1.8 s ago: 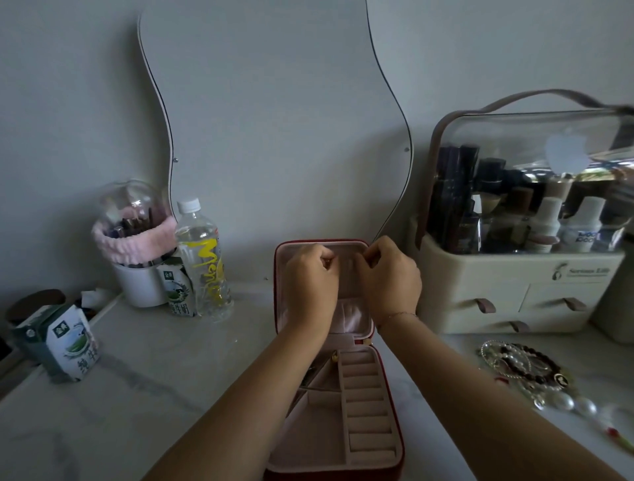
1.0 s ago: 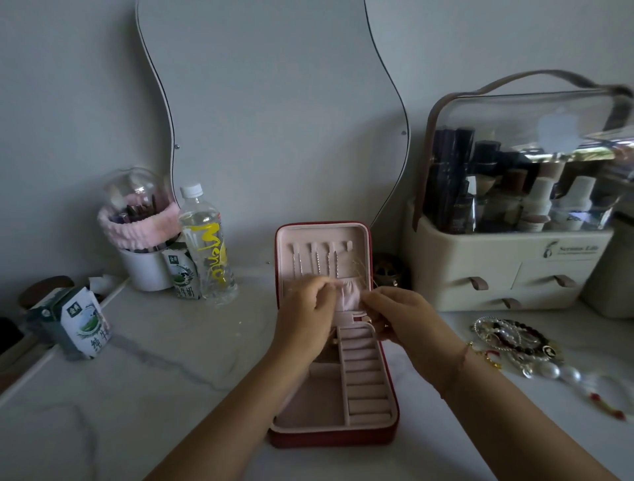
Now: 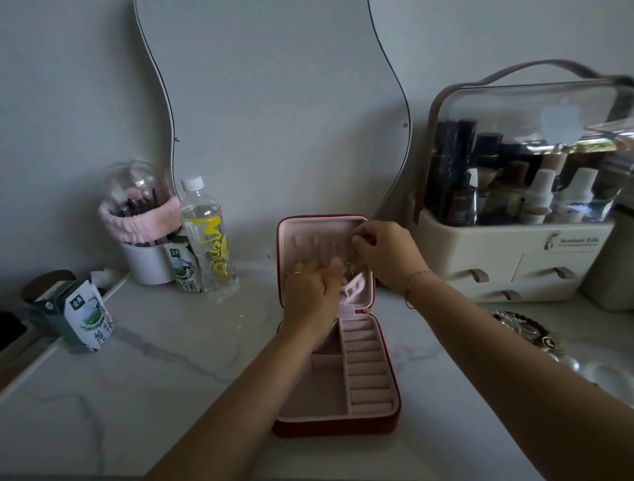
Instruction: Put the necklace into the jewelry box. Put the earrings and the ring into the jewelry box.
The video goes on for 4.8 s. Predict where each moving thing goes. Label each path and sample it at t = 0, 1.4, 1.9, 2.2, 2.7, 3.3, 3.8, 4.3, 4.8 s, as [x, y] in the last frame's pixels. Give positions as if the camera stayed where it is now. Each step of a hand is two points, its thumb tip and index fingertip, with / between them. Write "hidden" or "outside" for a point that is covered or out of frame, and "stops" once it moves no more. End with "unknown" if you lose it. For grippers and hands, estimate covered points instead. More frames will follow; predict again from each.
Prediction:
red jewelry box with pink lining: [335, 333] [404, 347] [397, 341] stops
thin gold necklace: [351, 253] [414, 265] stops
white bead bracelet with red beads: [606, 380] [606, 380] [612, 385] [614, 369] [414, 416] [401, 417] stops
thin silver beaded bangle: [496, 325] [496, 325] [496, 325] [496, 325] [496, 325] [496, 325] [493, 323] [513, 299] [440, 336]
left hand: [335, 257]/[343, 280] [343, 311]/[348, 312] [339, 314]/[347, 316] [338, 313]/[344, 316] [340, 314]/[346, 314] stops
right hand: [358, 232]/[350, 236] [479, 380]/[466, 355] [600, 388]/[611, 395] [629, 354]/[623, 357] [408, 393]/[402, 387] [521, 314]/[516, 312] [505, 316]/[507, 321] [532, 294]/[531, 293] [461, 328]/[462, 332]

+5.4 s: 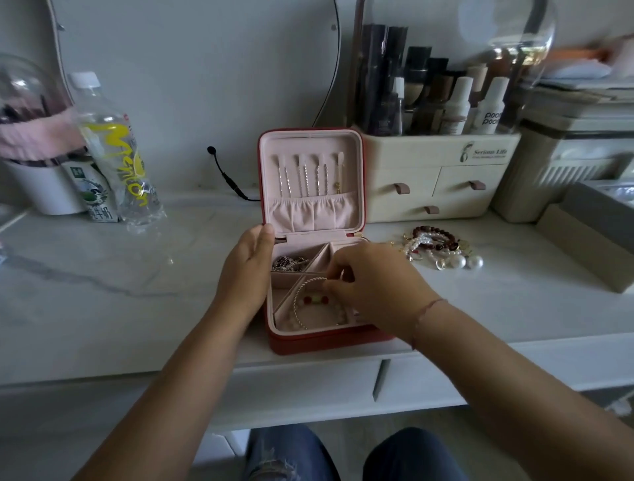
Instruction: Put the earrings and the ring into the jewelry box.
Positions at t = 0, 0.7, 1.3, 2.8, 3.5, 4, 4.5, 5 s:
white pearl strand: [424, 248] [418, 246] [413, 245] [311, 285] [287, 314] [310, 310] stops
dark red bead bracelet: [435, 239] [435, 239] [435, 239] [435, 239] [435, 239] [435, 239] [430, 239] [429, 204]
right hand: [316, 276]/[326, 280] [396, 233]/[389, 226] [418, 239]/[414, 237] [334, 252]/[327, 245] [302, 362]/[281, 307] [447, 210]/[446, 212] [440, 228]/[461, 232] [423, 183]/[430, 198]

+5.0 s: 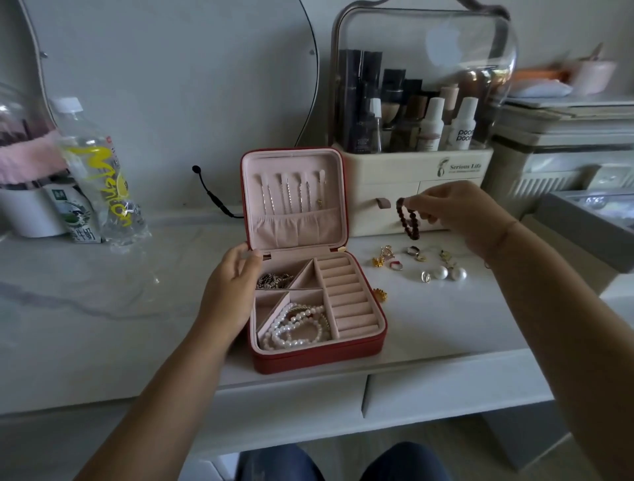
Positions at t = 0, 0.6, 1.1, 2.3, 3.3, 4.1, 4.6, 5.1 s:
dark red bead bracelet: [408, 218] [296, 320] hidden [302, 320] stops
gold flower earring: [379, 295] [379, 295] [379, 295] [358, 246] [326, 264] stops
gold flower earring: [377, 262] [377, 262] [377, 262] [377, 262] [377, 262] [348, 245] [338, 261] [341, 262]
left hand: [256, 247]/[250, 238] [255, 247]/[250, 239] [256, 246]/[251, 237] [244, 202]/[274, 226] [247, 204]/[275, 216] stops
right hand: [402, 198]/[409, 213] [306, 293]/[317, 299] [286, 371]/[273, 328] [360, 245]/[361, 242] [409, 229]/[401, 224] [350, 245]/[345, 244] [340, 256]/[338, 254] [427, 273]/[427, 255]

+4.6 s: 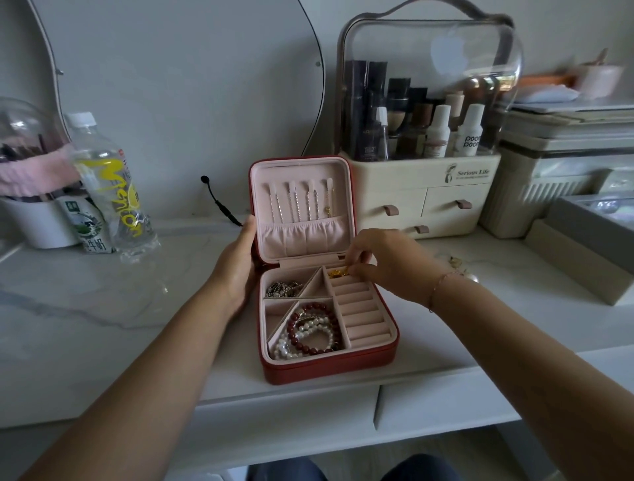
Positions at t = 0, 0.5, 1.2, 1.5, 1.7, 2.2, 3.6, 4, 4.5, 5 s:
large pearl earring: [473, 280] [473, 280] [473, 280] [473, 280] [473, 280] [473, 280] [359, 273] [352, 276] stops
large pearl earring: [453, 280] [453, 280] [362, 254] [334, 268] [334, 269] [333, 276] [337, 279] stops
right hand: [350, 264]/[347, 261] [438, 280]/[437, 262] [357, 259]/[355, 244] [328, 269]/[330, 260] [329, 267]/[333, 264] [327, 277]/[336, 272] [358, 272]/[352, 262] [349, 276]/[348, 269] [342, 277]/[352, 271] [467, 276]/[461, 262]

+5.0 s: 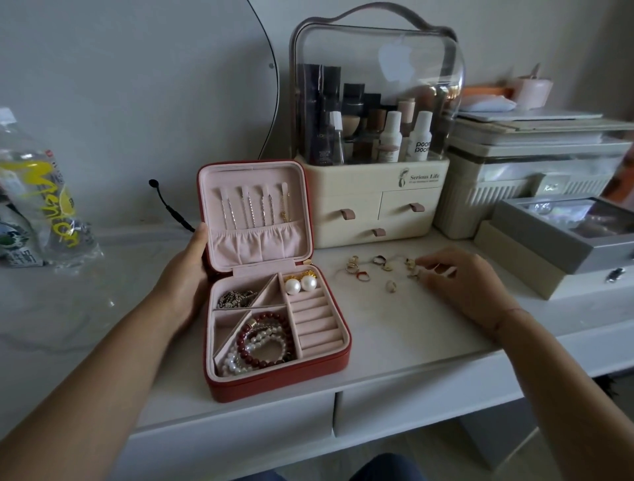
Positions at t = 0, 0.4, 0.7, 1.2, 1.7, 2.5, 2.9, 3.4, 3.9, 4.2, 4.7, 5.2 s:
slim gold earring: [414, 274] [413, 275] [393, 277] [305, 318] [300, 314] [311, 303] [293, 296] stops
right hand: [421, 277]/[415, 264] [424, 273]/[418, 264] [399, 273]/[394, 259] [317, 306]/[304, 300] [306, 312]/[295, 306] [312, 300]/[321, 301] [299, 290]/[300, 290] [300, 289]/[301, 291] [300, 287]/[297, 286] [306, 282]/[298, 287] [361, 262]/[353, 259] [410, 276]/[408, 267]

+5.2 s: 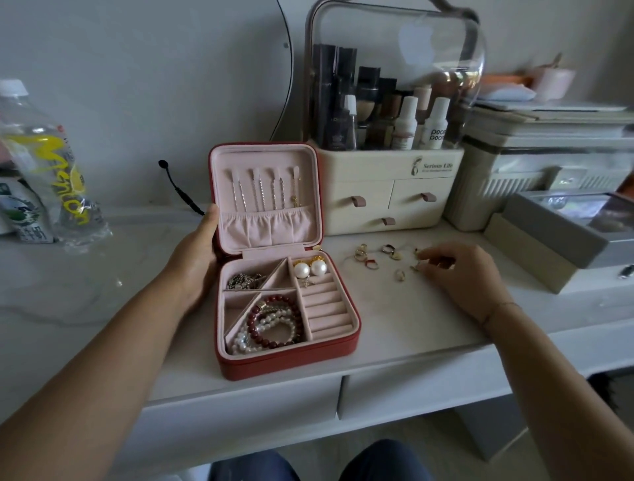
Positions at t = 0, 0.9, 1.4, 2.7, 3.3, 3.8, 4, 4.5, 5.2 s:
slim gold earring: [417, 267] [315, 285] [320, 281] [327, 280] [328, 273] [325, 278] stops
right hand: [419, 265]/[417, 257] [315, 287]/[313, 286] [321, 279]/[324, 282] [324, 279]/[335, 279] [332, 270]/[330, 270] [323, 268]/[321, 268] [323, 266]/[320, 269] [333, 267]/[323, 269] [346, 269]/[327, 265]

